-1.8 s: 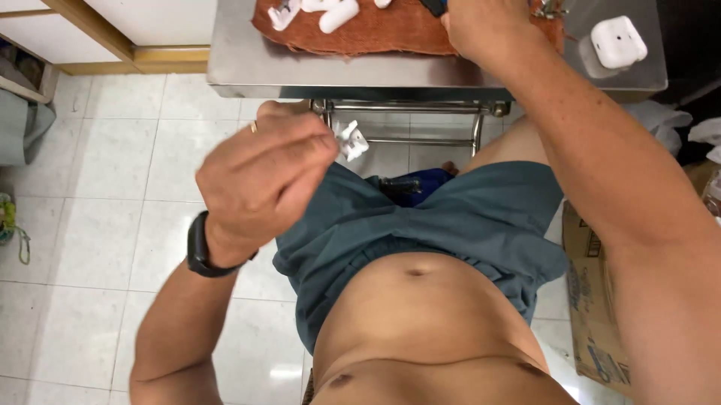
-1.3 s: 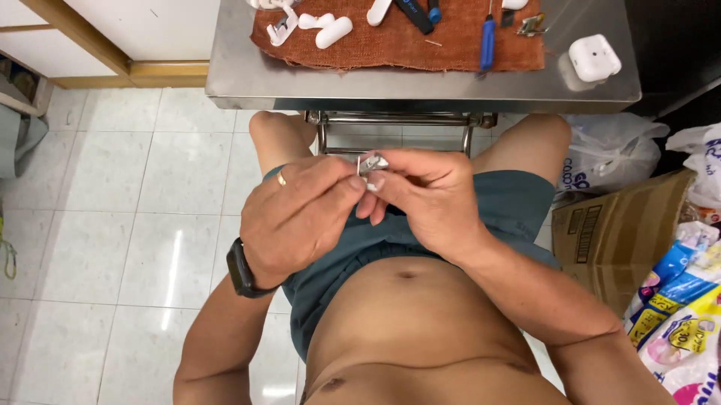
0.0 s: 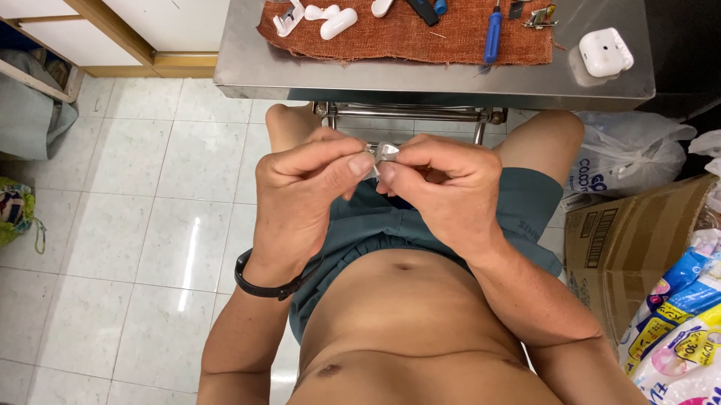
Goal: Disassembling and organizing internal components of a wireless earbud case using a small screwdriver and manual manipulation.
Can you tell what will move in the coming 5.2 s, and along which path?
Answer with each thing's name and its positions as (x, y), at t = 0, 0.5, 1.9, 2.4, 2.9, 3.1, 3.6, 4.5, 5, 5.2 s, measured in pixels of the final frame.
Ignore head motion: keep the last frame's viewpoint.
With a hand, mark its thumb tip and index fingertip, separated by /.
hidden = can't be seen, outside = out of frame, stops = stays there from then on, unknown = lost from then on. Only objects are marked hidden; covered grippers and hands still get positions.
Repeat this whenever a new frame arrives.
small white and silver hinge block: (388, 152) (383, 159) (389, 155) (380, 161) (385, 194) (388, 178) (399, 169) (383, 194) (374, 196) (376, 194)
small metal hinge plate: (373, 154) (366, 161) (367, 156) (362, 176) (362, 184) (340, 162) (364, 183) (369, 184) hidden hidden
left hand: (370, 161)/(369, 158) (360, 167)/(364, 169) (360, 173)/(361, 157) (347, 184)/(357, 181) (343, 174)/(352, 169) (322, 162)/(334, 161) (347, 174)/(351, 176) (353, 175)/(358, 179) (356, 177)/(359, 200) (372, 185)/(382, 182)
right hand: (380, 164)/(386, 177) (376, 168)/(384, 184) (388, 167)/(394, 183) (395, 156)/(388, 188) (387, 185)/(376, 175) (396, 168)/(378, 153) (405, 156)/(387, 126) (388, 179)/(368, 173) (382, 191)/(377, 188) (382, 188)/(381, 191)

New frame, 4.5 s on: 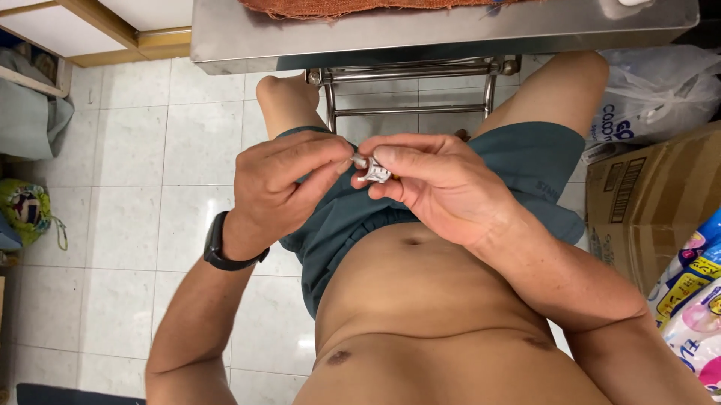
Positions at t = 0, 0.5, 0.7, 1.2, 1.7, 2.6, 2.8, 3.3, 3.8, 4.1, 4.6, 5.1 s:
small white and silver hinge block: (377, 171) (367, 175) (370, 172) (371, 154) (380, 146) (408, 139) (409, 134) (413, 136) (414, 137) (413, 137) (409, 139) (406, 151)
small metal hinge plate: (359, 162) hidden hidden hidden hidden (361, 119) (390, 132) (401, 126) (400, 127) (399, 127) (397, 129) (393, 141)
left hand: (340, 153)/(346, 158) (345, 155)/(351, 180) (364, 162)/(376, 157) (371, 170)/(380, 150) (369, 134)/(365, 131) (366, 134)/(373, 124) (390, 146)/(399, 138) (397, 138)/(403, 135) (398, 140)/(402, 136) (395, 137)/(401, 133) (395, 136)/(400, 142) (397, 155)/(394, 143)
right hand: (380, 154)/(358, 149) (375, 168)/(370, 166) (376, 165)/(373, 169) (378, 158)/(375, 137) (384, 130)/(377, 114) (420, 142)/(416, 161) (424, 138)/(415, 150) (430, 139)/(416, 154) (429, 142)/(410, 144) (428, 142)/(409, 144) (422, 141)/(405, 150) (419, 155)/(400, 153)

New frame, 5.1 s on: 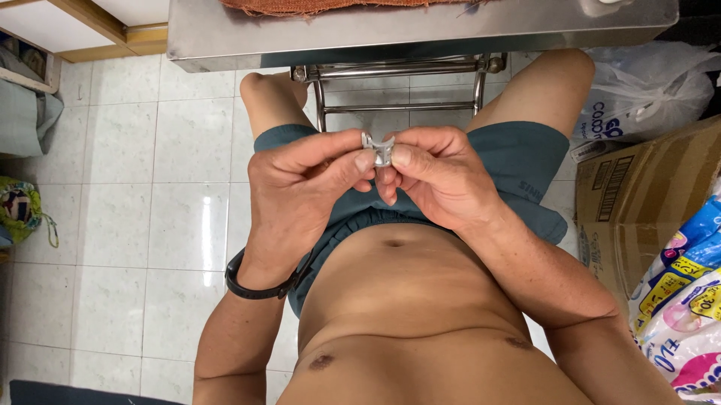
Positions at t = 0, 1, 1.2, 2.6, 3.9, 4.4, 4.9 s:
small white and silver hinge block: (382, 152) (386, 170) (377, 162) (282, 151) (293, 165) (322, 184) (331, 183)
small metal hinge plate: (367, 142) (367, 169) (362, 156) (270, 152) (283, 163) (313, 174) (322, 173)
left hand: (371, 156)/(370, 144) (372, 170)/(376, 161) (370, 167)/(371, 157) (273, 156)/(272, 154) (287, 167)/(286, 168) (315, 183)/(319, 183) (323, 182)/(330, 182)
right hand: (396, 156)/(378, 154) (384, 180)/(388, 149) (388, 166)/(381, 151) unknown

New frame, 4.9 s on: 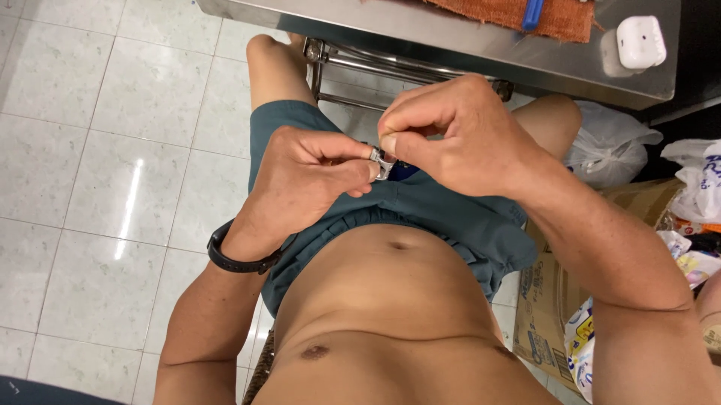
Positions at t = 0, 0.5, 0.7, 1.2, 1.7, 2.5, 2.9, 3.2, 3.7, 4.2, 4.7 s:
small white and silver hinge block: (382, 166) (391, 165) (393, 158) (395, 166) (400, 162) (396, 165) (375, 95) (366, 80) (346, 77) (407, 148) (413, 154)
small metal hinge plate: (374, 154) (383, 154) (385, 148) (386, 154) (389, 149) (387, 153) (357, 87) (349, 78) (329, 76) (391, 137) (396, 141)
thin metal pin: hidden hidden hidden hidden (395, 139) (370, 97) (358, 76) (349, 63) (328, 65) (364, 97) (403, 131)
blue-handled screwdriver: (533, 11) (533, 11) (533, 11) (533, 11) (533, 11) (533, 11) outside outside (455, 193) (627, 115) (572, 137)
left hand: (373, 164)/(380, 165) (384, 164)/(376, 177) (386, 158)/(384, 168) (386, 166)/(383, 176) (394, 162)/(395, 157) (387, 161)/(390, 161) (362, 97)/(364, 95) (353, 83)/(364, 90) (334, 79)/(346, 85) (396, 146)/(396, 149) (401, 148)/(403, 156)
right hand: (391, 136)/(404, 163) (400, 137)/(406, 163) (400, 130)/(396, 149) (400, 138)/(402, 161) (400, 140)/(396, 140) (418, 136)/(407, 150) outside (581, 9)/outside (441, 215)/(448, 214) (608, 117)/(591, 86) (531, 131)/(524, 105)

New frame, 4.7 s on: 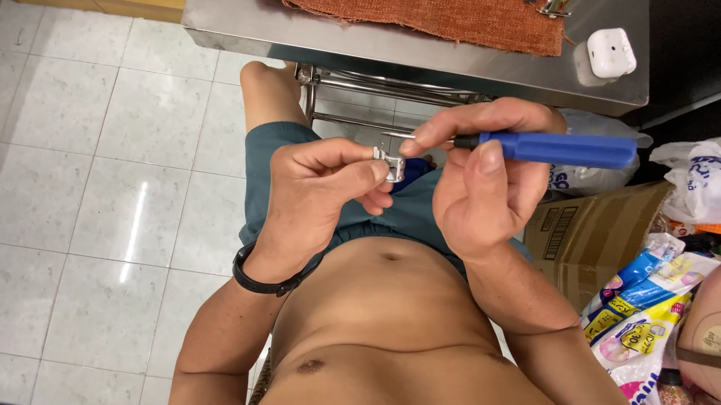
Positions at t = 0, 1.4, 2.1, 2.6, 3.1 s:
small white and silver hinge block: (394, 169) (405, 172) (397, 152) (402, 156) (398, 140)
small metal hinge plate: (377, 158) (387, 159) (381, 144) (386, 149) (383, 142)
thin metal pin: (383, 149) (392, 150) (384, 132) hidden hidden
blue-handled screwdriver: (541, 147) (586, 190) (453, 163) (457, 184) (462, 136)
left hand: (383, 164)/(385, 171) (394, 168)/(400, 170) (383, 148)/(386, 167) (380, 168)/(399, 156) (383, 170)/(398, 170)
right hand: (489, 145)/(485, 121) (520, 157)/(527, 140) (388, 161)/(389, 113) (394, 165)/(396, 126) (396, 161)/(392, 121)

